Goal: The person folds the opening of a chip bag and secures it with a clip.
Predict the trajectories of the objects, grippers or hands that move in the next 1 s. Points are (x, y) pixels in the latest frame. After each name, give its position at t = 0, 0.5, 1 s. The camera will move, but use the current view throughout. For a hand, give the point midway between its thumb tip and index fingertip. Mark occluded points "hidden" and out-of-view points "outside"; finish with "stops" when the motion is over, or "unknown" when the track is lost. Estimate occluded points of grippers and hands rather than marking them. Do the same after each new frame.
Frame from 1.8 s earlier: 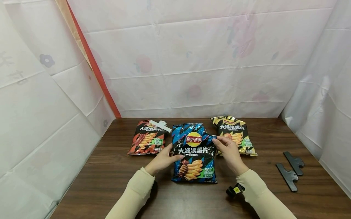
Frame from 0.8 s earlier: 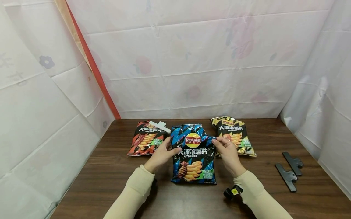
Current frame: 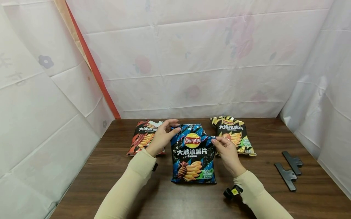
left hand: (175, 124) (182, 119) (191, 121)

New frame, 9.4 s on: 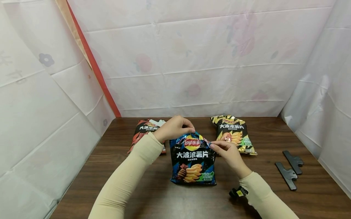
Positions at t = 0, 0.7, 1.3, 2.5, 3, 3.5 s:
right hand: (206, 145) (206, 146) (207, 148) (206, 147) (208, 148) (228, 139)

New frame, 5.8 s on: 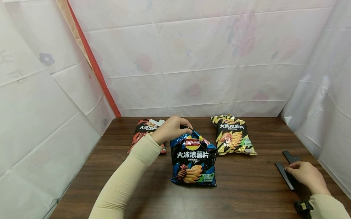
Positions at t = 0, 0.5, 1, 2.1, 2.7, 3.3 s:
black bag clip: (285, 176) (285, 176) (285, 176) (283, 172) (275, 156) hidden

